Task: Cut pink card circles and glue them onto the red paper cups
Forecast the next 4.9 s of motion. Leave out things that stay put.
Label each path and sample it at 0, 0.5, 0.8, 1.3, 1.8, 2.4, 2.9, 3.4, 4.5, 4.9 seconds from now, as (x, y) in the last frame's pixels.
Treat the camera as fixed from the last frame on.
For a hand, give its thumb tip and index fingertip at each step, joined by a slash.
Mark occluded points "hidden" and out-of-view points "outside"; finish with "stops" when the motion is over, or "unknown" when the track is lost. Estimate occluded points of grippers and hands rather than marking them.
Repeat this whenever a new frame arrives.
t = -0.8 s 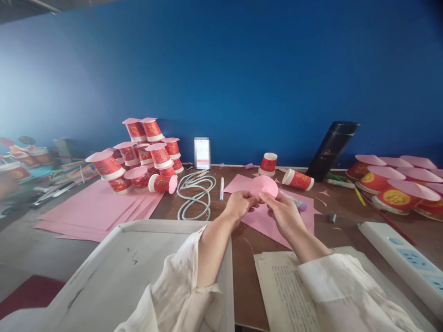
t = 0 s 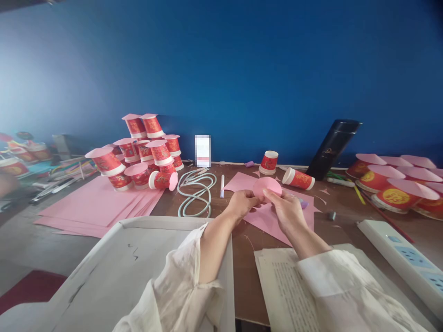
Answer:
pink card circle: (267, 189) (265, 188) (258, 184) (260, 190) (264, 188) (262, 191) (262, 192) (263, 194) (252, 185) (251, 188)
left hand: (266, 197)/(263, 201) (265, 195)/(261, 200) (257, 191)/(255, 193) (247, 191)/(254, 191) (245, 182)/(247, 181) (262, 193)/(255, 185) (259, 191)/(252, 185) (258, 192)/(254, 185) (246, 185)/(243, 185) (247, 187)/(242, 184)
right hand: (264, 190)/(267, 195) (263, 190)/(268, 198) (277, 181)/(272, 188) (267, 188)/(268, 191) (267, 191)/(268, 188) (265, 196)/(262, 183) (264, 194)/(261, 185) unknown

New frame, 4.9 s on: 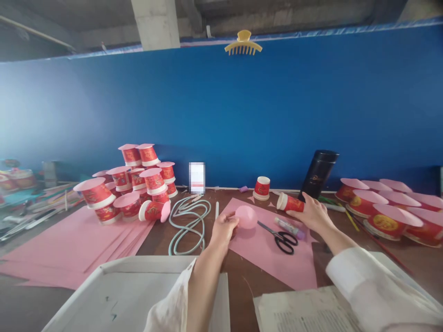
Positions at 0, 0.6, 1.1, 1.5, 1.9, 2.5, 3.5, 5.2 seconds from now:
pink card circle: (246, 218) (248, 227) hidden hidden hidden hidden hidden hidden
red paper cup: (291, 204) (284, 195) (247, 246) (236, 242) (236, 242) (235, 241) (230, 244) (227, 246)
purple glue stick: (289, 228) (289, 228) (289, 228) (289, 228) (287, 226) (254, 236) (247, 229) (247, 224)
left hand: (241, 218)/(236, 213) (238, 227)/(237, 217) (220, 211)/(221, 206) (236, 225)/(226, 203) (247, 239)/(228, 203) (262, 250)/(248, 225) (243, 226)/(242, 219) (238, 219)/(240, 217)
right hand: (288, 208)/(302, 191) (281, 204)/(287, 189) (250, 244)/(248, 223) (257, 229)/(260, 208) (288, 227)/(287, 222) (261, 242)/(254, 232) (261, 234)/(254, 242) (257, 232)/(253, 232)

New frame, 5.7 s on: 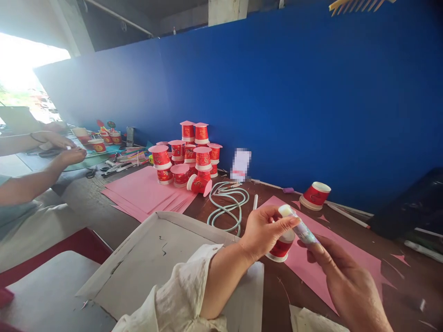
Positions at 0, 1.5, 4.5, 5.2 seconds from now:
purple glue stick: (299, 227) (327, 236) (330, 218) (329, 223)
left hand: (302, 219)/(297, 219) (307, 260)/(290, 233) (305, 259)/(284, 217) (256, 173)/(242, 164)
right hand: (310, 241)/(305, 239) (328, 236)/(323, 228) (330, 218)/(321, 219) (333, 222)/(323, 225)

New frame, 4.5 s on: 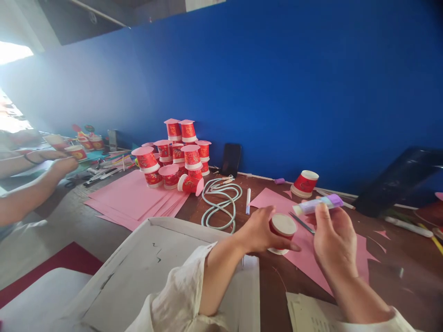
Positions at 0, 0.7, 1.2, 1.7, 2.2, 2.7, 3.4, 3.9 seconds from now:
purple glue stick: (318, 205) (318, 210) (310, 206) (318, 211) (331, 206) (318, 212) (308, 206) (291, 202)
left hand: (298, 248)/(276, 208) (246, 167)/(232, 159) (250, 167)/(236, 158) (251, 158)/(239, 150) (297, 242)/(260, 191) (301, 248)/(278, 209) (299, 244)/(283, 218) (298, 244)/(285, 222)
right hand: (318, 205)/(310, 206) (321, 208)/(313, 211) (313, 203)/(307, 209) (320, 206)/(310, 211) (334, 204)/(320, 208) (316, 215)/(313, 205) (305, 210)/(304, 199) (288, 206)/(288, 194)

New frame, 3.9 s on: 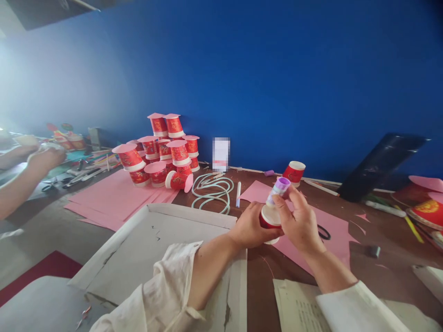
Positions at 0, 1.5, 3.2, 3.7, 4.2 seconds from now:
purple glue stick: (278, 192) (278, 199) (276, 199) (301, 194) (292, 197)
right hand: (274, 196)/(275, 184) (274, 206)/(279, 192) (273, 205)/(278, 194) (299, 195)/(293, 196) (289, 200)/(289, 194)

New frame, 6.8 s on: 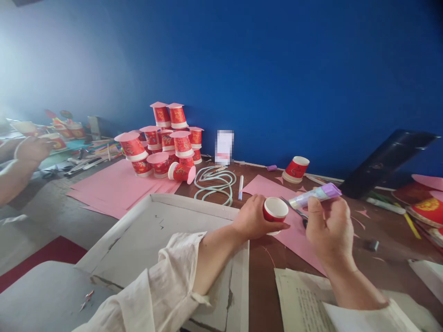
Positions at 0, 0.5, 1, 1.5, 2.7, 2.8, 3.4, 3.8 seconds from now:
purple glue stick: (315, 196) (308, 200) (307, 200) (306, 202) (314, 200) (307, 202) (301, 207) (312, 200)
left hand: (290, 228)/(269, 205) (291, 228)/(270, 203) (288, 225)/(270, 190) (286, 221)/(270, 203) (287, 225)/(269, 203) (287, 225)/(269, 203) (287, 223)/(267, 202) (291, 226)/(265, 196)
right hand: (309, 199)/(313, 197) (298, 204)/(309, 203) (313, 195)/(305, 197) (297, 206)/(304, 204) (307, 201)/(305, 202) (303, 204)/(305, 203) (290, 212)/(301, 206) (312, 199)/(307, 202)

